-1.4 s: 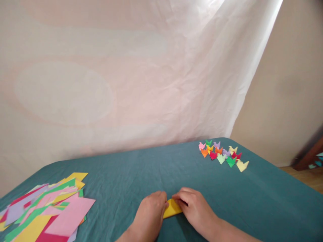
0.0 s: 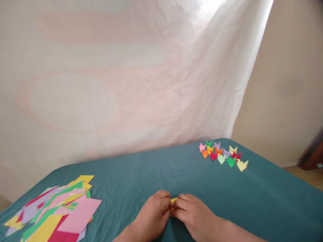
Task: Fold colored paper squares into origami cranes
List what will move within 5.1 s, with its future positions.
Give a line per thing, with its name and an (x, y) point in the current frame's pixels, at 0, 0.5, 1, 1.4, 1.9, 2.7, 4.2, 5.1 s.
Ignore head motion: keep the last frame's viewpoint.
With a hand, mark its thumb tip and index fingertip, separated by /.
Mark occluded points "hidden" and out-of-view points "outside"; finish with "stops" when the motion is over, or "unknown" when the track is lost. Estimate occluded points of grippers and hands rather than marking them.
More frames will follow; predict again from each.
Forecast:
yellow origami paper: (173, 203) (172, 206) (172, 208) (173, 209) (172, 208) (172, 209) (169, 214) (171, 215)
left hand: (168, 207)/(171, 217) (167, 212)/(175, 218) (169, 215)/(179, 221) (167, 217)/(177, 221) (160, 218)/(167, 226) (150, 216)/(162, 227) (160, 212)/(164, 223) (163, 222)/(168, 228)
right hand: (178, 218)/(171, 219) (181, 216)/(179, 223) (179, 209)/(177, 211) (181, 211)/(177, 207) (186, 210)/(179, 205) (190, 209)/(181, 204) (179, 221)/(174, 225) (180, 224)/(180, 228)

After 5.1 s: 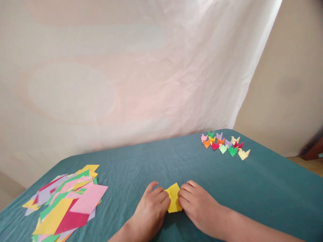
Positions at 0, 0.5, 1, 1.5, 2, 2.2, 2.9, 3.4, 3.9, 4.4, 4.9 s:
yellow origami paper: (174, 198) (172, 194) (173, 192) (173, 191) (173, 190) (173, 190) (173, 190) (173, 190) (174, 189) (176, 184) (175, 188)
left hand: (165, 204)/(170, 209) (163, 201)/(167, 206) (166, 200)/(165, 201) (166, 192)/(163, 199) (166, 190)/(162, 197) (166, 191)/(162, 198) (166, 190)/(162, 198) (165, 192)/(167, 185) (166, 190)/(170, 187) (171, 181)/(179, 180) (169, 183)/(174, 189)
right hand: (182, 206)/(182, 209) (182, 198)/(182, 202) (182, 196)/(187, 201) (184, 188)/(187, 194) (185, 186)/(188, 193) (184, 187)/(188, 193) (184, 186)/(188, 192) (184, 187)/(183, 186) (183, 185)/(177, 183) (183, 177)/(176, 174) (182, 181)/(173, 180)

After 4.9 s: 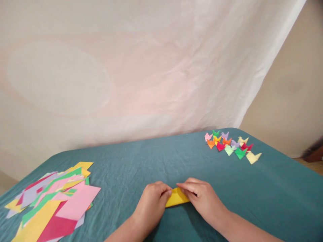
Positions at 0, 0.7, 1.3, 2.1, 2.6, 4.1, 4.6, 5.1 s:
left hand: (169, 191)/(175, 198) (170, 199)/(180, 204) (173, 202)/(180, 203) (175, 205)/(184, 211) (165, 207)/(180, 214) (170, 201)/(175, 198) (166, 204)/(173, 205) (170, 205)/(172, 205)
right hand: (184, 189)/(174, 187) (184, 200)/(178, 206) (185, 201)/(185, 208) (189, 203)/(183, 201) (195, 203)/(185, 198) (190, 200)/(181, 193) (183, 207)/(177, 204) (185, 200)/(185, 204)

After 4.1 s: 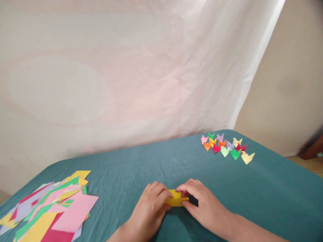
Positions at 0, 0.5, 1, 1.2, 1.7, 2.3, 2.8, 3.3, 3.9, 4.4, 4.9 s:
left hand: (168, 205)/(173, 202) (165, 208)/(172, 209) (168, 209)/(170, 209) (169, 202)/(166, 205) (163, 202)/(167, 191) (162, 196)/(165, 190) (165, 199)/(169, 208) (168, 209)/(170, 216) (162, 206)/(162, 211) (163, 207)/(161, 216) (162, 206)/(160, 216)
right hand: (188, 203)/(178, 196) (180, 211)/(175, 208) (183, 203)/(183, 207) (183, 198)/(181, 194) (178, 216)/(174, 211) (189, 188)/(184, 185) (185, 206)/(178, 207) (183, 215)/(180, 215) (182, 203)/(185, 207) (184, 203)/(189, 211) (186, 200)/(189, 206)

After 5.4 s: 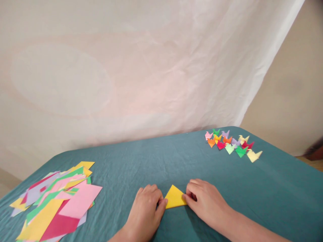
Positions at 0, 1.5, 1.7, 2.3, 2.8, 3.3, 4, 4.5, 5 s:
yellow origami paper: (175, 198) (174, 197) (174, 197) (173, 197) (171, 195) (175, 187) (177, 191) (181, 188) (178, 186)
left hand: (164, 198)/(162, 208) (164, 198)/(163, 206) (164, 197)/(163, 205) (165, 202)/(164, 200) (168, 195)/(171, 191) (175, 182)/(181, 190) (173, 187)/(176, 191) (175, 195)/(185, 196) (174, 210)/(180, 198)
right hand: (188, 195)/(192, 200) (189, 194)/(192, 200) (189, 193)/(192, 200) (184, 193)/(183, 193) (178, 190)/(177, 191) (180, 179)/(173, 175) (178, 182)/(175, 184) (179, 179)/(177, 182) (189, 205)/(181, 201)

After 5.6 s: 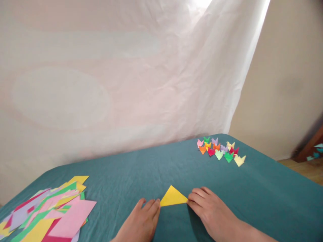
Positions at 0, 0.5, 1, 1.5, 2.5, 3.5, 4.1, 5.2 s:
yellow origami paper: (173, 197) (175, 194) (186, 205) (178, 209) (178, 208) (178, 206) (182, 210) (171, 191)
left hand: (154, 226)/(164, 208) (169, 203)/(174, 178) (180, 213)/(186, 217) (179, 223)/(180, 221) (170, 220)/(170, 221) (169, 211)/(167, 216) (174, 206)/(176, 197) (175, 193)/(176, 202)
right hand: (194, 208)/(188, 208) (203, 194)/(192, 196) (204, 191)/(193, 190) (189, 220)/(177, 213) (190, 212)/(192, 216) (188, 200)/(192, 206) (189, 200)/(193, 205) (177, 190)/(170, 182)

